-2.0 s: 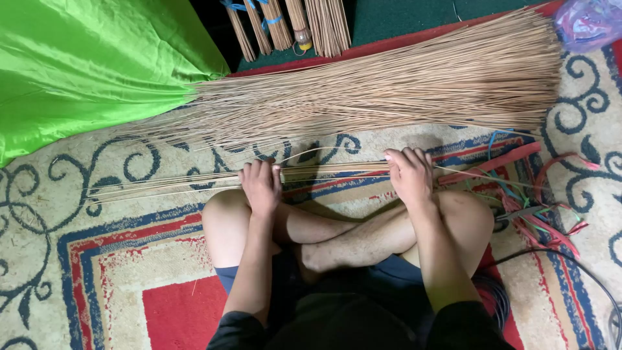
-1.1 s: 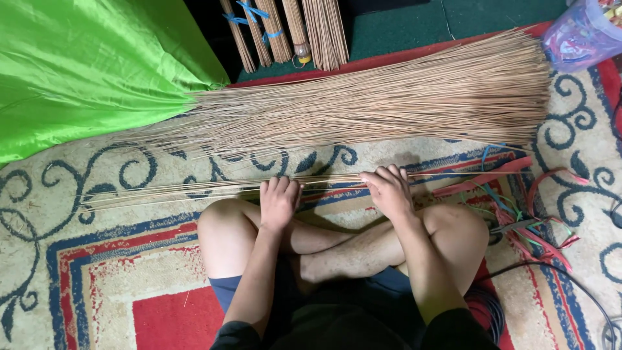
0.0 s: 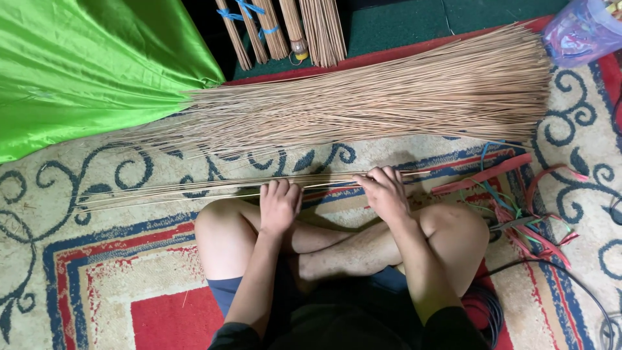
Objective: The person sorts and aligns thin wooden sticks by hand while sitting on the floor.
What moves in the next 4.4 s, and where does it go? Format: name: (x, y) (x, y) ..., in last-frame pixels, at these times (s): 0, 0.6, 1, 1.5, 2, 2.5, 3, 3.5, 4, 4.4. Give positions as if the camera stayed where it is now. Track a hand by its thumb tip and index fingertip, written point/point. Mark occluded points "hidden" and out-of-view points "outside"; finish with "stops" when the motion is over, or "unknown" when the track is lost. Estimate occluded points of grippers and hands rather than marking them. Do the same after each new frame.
single thin wooden stick: (316, 187) (301, 174) hidden hidden hidden hidden hidden hidden hidden hidden
left hand: (301, 189)/(295, 193) (283, 177)/(276, 181) (287, 177)/(284, 178) (284, 179)/(275, 169) (294, 189)/(288, 178) (296, 184)/(289, 176) (288, 171)/(284, 174) (289, 168)/(283, 172) (291, 179)/(285, 185) (296, 176)/(291, 182)
right hand: (366, 184)/(354, 178) (378, 174)/(377, 171) (364, 181)/(358, 180) (379, 177)/(374, 176) (375, 189)/(374, 178) (377, 183)/(378, 175) (424, 148)/(427, 148) (432, 145)/(419, 144) (466, 144)/(439, 143) (431, 139)/(406, 143)

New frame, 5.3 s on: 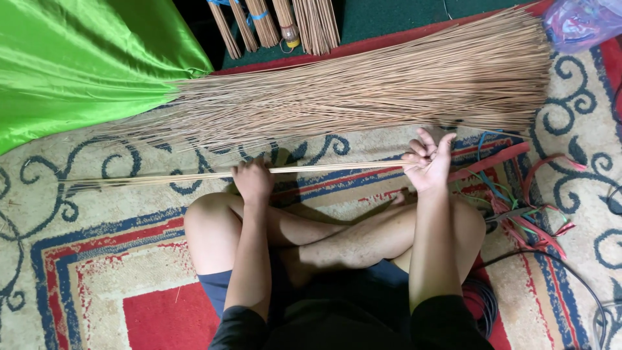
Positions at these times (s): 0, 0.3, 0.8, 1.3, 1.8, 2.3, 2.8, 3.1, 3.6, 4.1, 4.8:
single thin wooden stick: hidden hidden hidden hidden hidden (313, 138) (310, 137) (308, 157) (307, 165) (307, 172) (308, 163)
left hand: (266, 166)/(262, 167) (268, 161)/(263, 163) (296, 171)/(283, 170) (293, 174)/(286, 168) (292, 163)/(280, 153) (281, 150)/(276, 149) (266, 150)/(265, 150) (285, 163)/(282, 163) (290, 172)/(286, 173) (292, 188)/(284, 182) (278, 173)/(275, 174)
right hand: (456, 134)/(423, 129) (439, 128)/(401, 134) (363, 152)/(367, 154) (362, 173)/(355, 171) (354, 163)/(354, 159) (353, 156)/(349, 148) (356, 144)/(356, 124) (348, 152)/(340, 148) (338, 162)/(329, 160) (348, 173)/(338, 167) (369, 169)/(361, 161)

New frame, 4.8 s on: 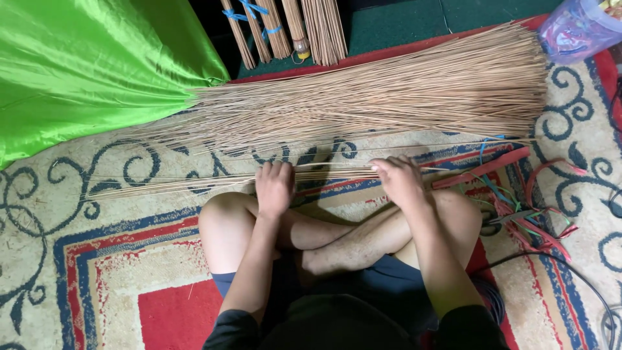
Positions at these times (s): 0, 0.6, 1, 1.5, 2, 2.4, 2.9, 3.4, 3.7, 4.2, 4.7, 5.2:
single thin wooden stick: (319, 163) (320, 156) (320, 156) (327, 171) (327, 171) (325, 159) (322, 149) (320, 164) (320, 175) (320, 177) (306, 173) (302, 168)
left hand: (291, 173)/(288, 173) (287, 168)/(278, 170) (286, 169)/(276, 176) (301, 177)/(291, 181) (290, 172)/(286, 177) (277, 171)/(274, 172) (269, 165)/(265, 171) (283, 171)/(277, 176) (299, 175)/(291, 180) (304, 180)/(297, 182) (293, 175)/(286, 178) (283, 172)/(277, 171)
right hand: (377, 170)/(369, 162) (389, 159)/(382, 154) (380, 163)/(375, 158) (370, 172)/(369, 169) (365, 170)/(376, 173) (372, 161)/(384, 162) (383, 156)/(392, 157) (366, 165)/(370, 163) (356, 170)/(360, 171) (356, 179)/(357, 180) (369, 179)/(372, 181) (378, 174)/(381, 176)

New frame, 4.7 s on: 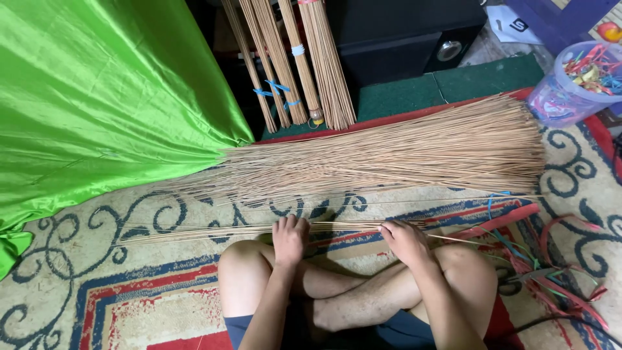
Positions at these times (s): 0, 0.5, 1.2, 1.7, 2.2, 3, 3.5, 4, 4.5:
left hand: (309, 224)/(302, 227) (300, 221)/(294, 221) (299, 220)/(296, 224) (306, 225)/(302, 224) (294, 222)/(293, 217) (304, 231)/(299, 225) (311, 231)/(303, 229) (315, 232)/(300, 232) (317, 232)/(306, 230)
right hand: (380, 229)/(383, 231) (389, 225)/(392, 227) (384, 223)/(383, 219) (382, 223)/(375, 221) (383, 224)/(380, 223) (380, 233)/(380, 224) (383, 229)/(384, 219) (443, 209)/(432, 201) (457, 206)/(438, 199)

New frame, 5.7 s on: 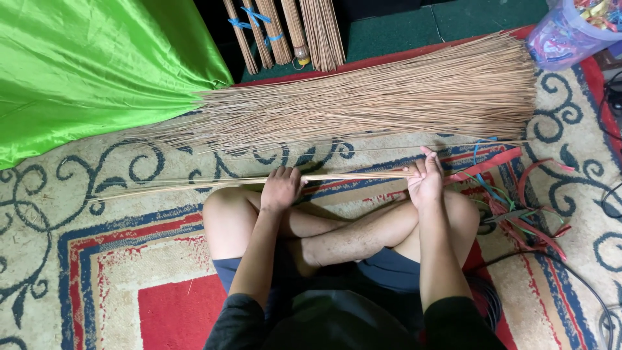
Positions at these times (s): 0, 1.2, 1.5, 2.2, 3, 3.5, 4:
small bundle of thin sticks: (272, 180) (268, 178) (267, 179) (265, 177) (264, 176) (263, 175) (260, 172)
left hand: (303, 181)/(295, 178) (291, 170)/(283, 172) (291, 176)/(284, 174) (284, 166)/(279, 174) (283, 166)/(281, 173) (281, 165)/(277, 171) (281, 163)/(275, 170)
right hand: (435, 152)/(422, 145) (418, 147)/(409, 141) (414, 155)/(414, 140) (399, 169)/(401, 143) (414, 153)/(404, 144) (415, 154)/(400, 152) (398, 161)/(396, 156)

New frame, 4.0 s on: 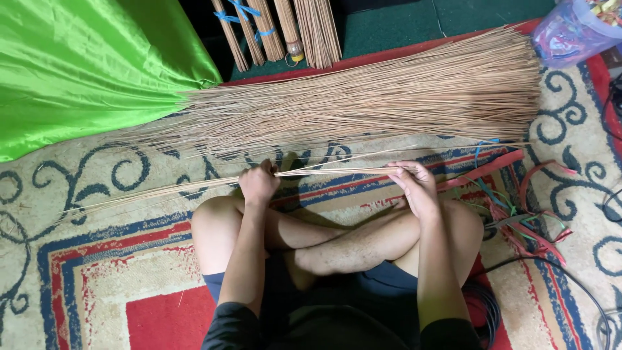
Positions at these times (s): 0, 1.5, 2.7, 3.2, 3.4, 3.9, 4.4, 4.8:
small bundle of thin sticks: (253, 179) (264, 177) (263, 180) (262, 185) (260, 185) (269, 178) stops
left hand: (275, 168)/(269, 176) (304, 180)/(294, 173) (299, 180)/(289, 177) (283, 180)/(278, 181) (288, 185)/(282, 181) (298, 186)/(290, 175) (294, 181)/(286, 177) (285, 175)/(279, 165)
right hand: (399, 169)/(397, 163) (442, 150)/(427, 145) (449, 150)/(436, 145) (438, 153)/(426, 149) (419, 160)/(419, 152) (371, 176)/(372, 171) (367, 181)/(367, 178) (373, 162)/(369, 153)

